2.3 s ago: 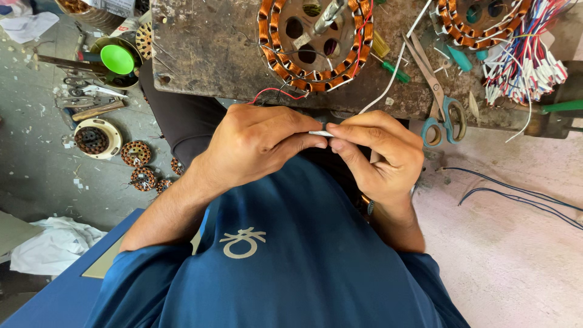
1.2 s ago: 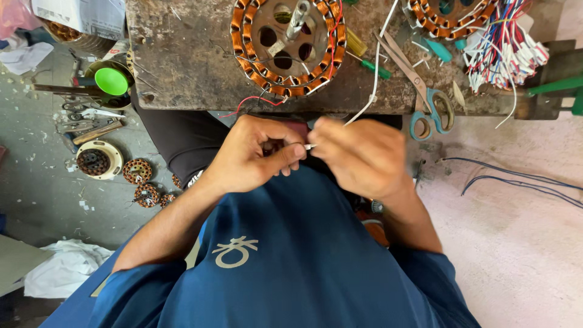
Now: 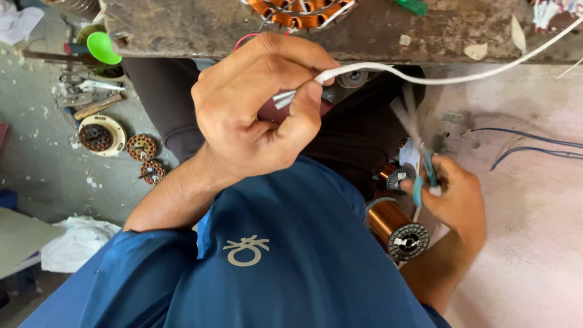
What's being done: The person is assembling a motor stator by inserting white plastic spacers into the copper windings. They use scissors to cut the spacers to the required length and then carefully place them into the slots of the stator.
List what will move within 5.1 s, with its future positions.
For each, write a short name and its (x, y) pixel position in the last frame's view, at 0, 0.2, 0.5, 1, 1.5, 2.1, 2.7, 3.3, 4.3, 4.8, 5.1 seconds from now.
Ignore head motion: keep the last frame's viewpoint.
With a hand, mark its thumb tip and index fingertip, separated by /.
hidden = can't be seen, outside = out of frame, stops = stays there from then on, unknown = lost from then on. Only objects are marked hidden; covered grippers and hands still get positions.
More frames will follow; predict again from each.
blue-handled scissors: (420, 149) (389, 196) (350, 175) (332, 154) (334, 154) (398, 161) (419, 78) (427, 75) (380, 90) (402, 97) (403, 103)
long white plastic sleeve: (446, 81) (469, 100) (463, 96) (432, 88) (431, 82) (446, 82) (471, 58) (502, 59) (494, 61) (488, 56) (486, 59)
short white sleeve piece: (288, 100) (312, 109) (309, 133) (303, 127) (297, 122) (308, 129) (310, 124) (341, 105) (318, 113) (311, 118) (316, 113)
short white sleeve piece: hidden hidden hidden hidden hidden (324, 124) (274, 127) outside outside hidden hidden
left hand: (313, 80)/(310, 88) (337, 92)/(333, 98) (343, 110)/(338, 110) (324, 111)/(318, 127) (324, 109)/(319, 128) (321, 127)/(320, 140) (291, 128)/(298, 129) outside (307, 122)/(305, 117) (306, 129)/(308, 113) (309, 126)/(315, 102)
right hand: (405, 188)/(419, 169) (388, 240)/(377, 203) (361, 239)/(331, 188) (340, 222)/(317, 181) (342, 227)/(318, 184) (354, 214)/(350, 177) (342, 119)/(365, 99) (350, 107)/(373, 92) (320, 123)/(339, 100) (327, 116)/(355, 103) (327, 114)/(355, 98)

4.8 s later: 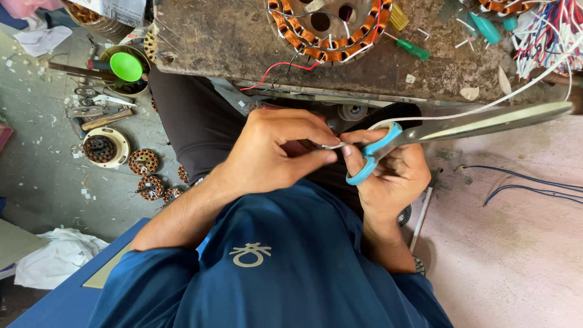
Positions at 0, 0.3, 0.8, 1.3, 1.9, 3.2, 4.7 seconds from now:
blue-handled scissors: (413, 135) (414, 139) (414, 155) (409, 157) (395, 159) (416, 179) (358, 193)
long white plastic sleeve: (483, 108) (481, 111) (481, 113) (481, 112) (483, 113) (464, 124) (464, 135)
short white sleeve piece: (333, 146) (338, 142) (339, 140) hidden hidden (308, 140) (339, 170)
left hand: (330, 154)/(334, 141) (332, 152)/(340, 132) (333, 150)/(338, 133) (331, 149)/(337, 135) (328, 150)/(334, 136) (319, 137)/(321, 138) (353, 164)/(345, 170)
right hand: (347, 146)/(371, 137) (346, 145)/(371, 133) (348, 146)/(374, 135) (343, 145)/(364, 135) (340, 145)/(366, 135) (376, 220)/(385, 181) (364, 243)/(342, 214)

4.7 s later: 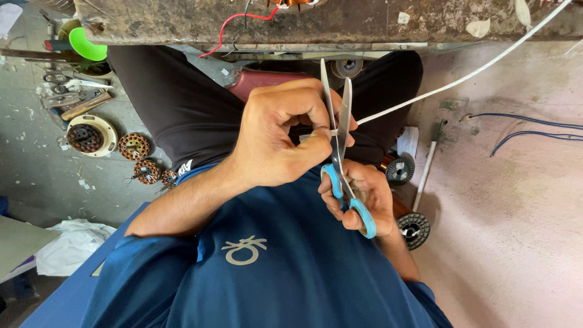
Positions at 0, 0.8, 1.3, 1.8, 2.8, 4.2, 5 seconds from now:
blue-handled scissors: (339, 161) (340, 156) (437, 136) (396, 17) outside (373, 98) (331, 81)
long white plastic sleeve: (465, 78) (474, 67) (470, 35) (473, 48) (476, 1) (513, 15) (507, 23)
short white sleeve piece: (310, 138) (308, 135) (312, 126) (254, 62) (249, 57) (316, 83) (307, 88)
short white sleeve piece: hidden (311, 134) (317, 128) (267, 58) outside stops
left hand: (326, 129)/(316, 138) (319, 126)/(308, 137) (318, 131)/(317, 125) (282, 113)/(287, 105) (251, 77)/(245, 52) (299, 92)/(301, 68) (294, 96)/(296, 61)
right hand: (345, 219)/(323, 185) (334, 218)/(324, 189) (335, 142)/(361, 118) (275, 52)/(305, 25) (265, 40)/(297, 13) (319, 92)/(343, 70) (312, 94)/(331, 75)

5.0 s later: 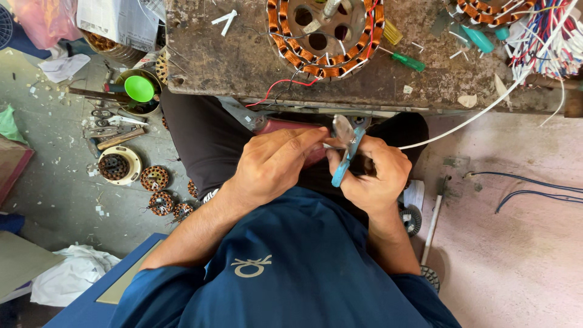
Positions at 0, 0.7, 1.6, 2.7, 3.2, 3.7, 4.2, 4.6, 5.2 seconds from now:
blue-handled scissors: (346, 141) (348, 141) (338, 148) (347, 200) (347, 195) (344, 194) (344, 189) (377, 196) (412, 148)
long white plastic sleeve: (483, 112) (476, 110) (478, 115) (466, 133) (471, 146) (468, 148) (467, 142) (471, 133) (460, 114)
short white sleeve piece: (327, 146) (321, 155) (325, 157) (309, 143) (325, 166) (321, 167) (320, 164) (335, 162) (341, 165)
left hand: (316, 151)/(321, 127) (319, 163)/(326, 138) (317, 161)/(327, 145) (324, 140)/(326, 143) (343, 160)/(343, 169) (341, 161)/(336, 171) (337, 159)/(334, 169) (344, 160)/(343, 167) (339, 172)/(339, 162)
right hand: (330, 149)/(346, 137) (331, 158)/(344, 146) (329, 159)/(347, 150) (349, 256)/(337, 223) (345, 248)/(332, 215) (340, 248)/(329, 214) (339, 245)/(328, 213) (348, 241)/(345, 209) (349, 167)/(372, 152)

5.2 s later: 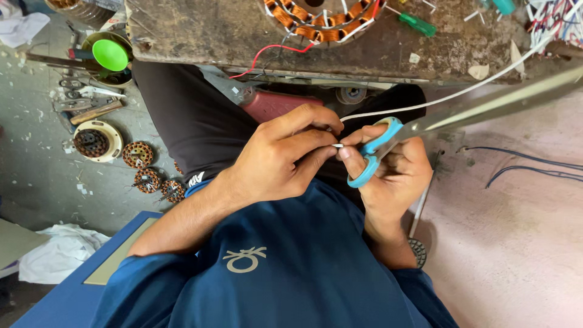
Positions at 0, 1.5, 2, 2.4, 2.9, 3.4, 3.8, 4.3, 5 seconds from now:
blue-handled scissors: (414, 128) (449, 137) (456, 151) (427, 135) (404, 144) (413, 134) (403, 135) (393, 134) (388, 139)
long white plastic sleeve: (474, 88) (536, 45) (564, 48) (527, 66) (524, 67) (520, 72) (518, 71) (515, 72) (514, 75)
short white sleeve piece: (336, 146) (325, 141) (350, 140) (343, 138) (345, 127) (342, 126) (336, 128) (334, 128) (332, 127)
short white sleeve piece: (336, 146) outside stops
left hand: (334, 154)/(335, 143) (311, 124)/(309, 120) (341, 143)/(337, 132) (329, 134)/(325, 124) (335, 131)/(335, 121) (331, 134)/(333, 117) (332, 139)/(327, 123) (327, 135)/(326, 122) (327, 134)/(325, 118)
right hand: (344, 148)/(370, 132) (351, 146)/(379, 126) (363, 149)/(391, 125) (349, 136)/(373, 120) (340, 139)/(366, 122) (347, 130)/(370, 120) (341, 133)/(363, 120) (337, 131)/(357, 120) (336, 132)/(357, 123)

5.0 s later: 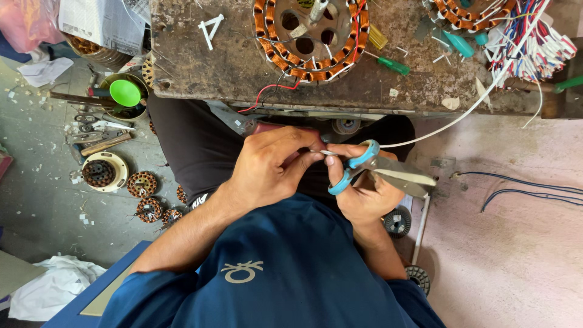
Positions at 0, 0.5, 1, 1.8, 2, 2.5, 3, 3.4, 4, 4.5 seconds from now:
blue-handled scissors: (374, 162) (330, 157) (332, 160) (377, 156) (398, 185) (354, 202) (359, 204) (358, 202) (355, 194) (436, 184)
long white plastic sleeve: (474, 107) (475, 115) (468, 108) (470, 115) (459, 134) (462, 169) (466, 175) (465, 171) (460, 163) (439, 135)
short white sleeve piece: (324, 152) hidden hidden (305, 156) hidden hidden hidden (340, 181) (337, 177) (341, 183)
left hand: (320, 158)/(318, 144) (306, 169)/(314, 161) (314, 172)/(306, 164) (315, 159)/(317, 157) (321, 141)/(321, 145) (364, 176)/(355, 180) (362, 182)/(350, 189) (360, 180)/(350, 190) (356, 174)/(345, 185) (347, 191)/(346, 187)
right hand: (329, 156)/(347, 148) (325, 160)/(337, 150) (328, 163)/(334, 148) (335, 172)/(352, 155) (371, 238)/(369, 205) (358, 258)/(339, 226) (367, 259)/(338, 225) (362, 258)/(337, 223) (345, 254)/(340, 227) (358, 198)/(378, 183)

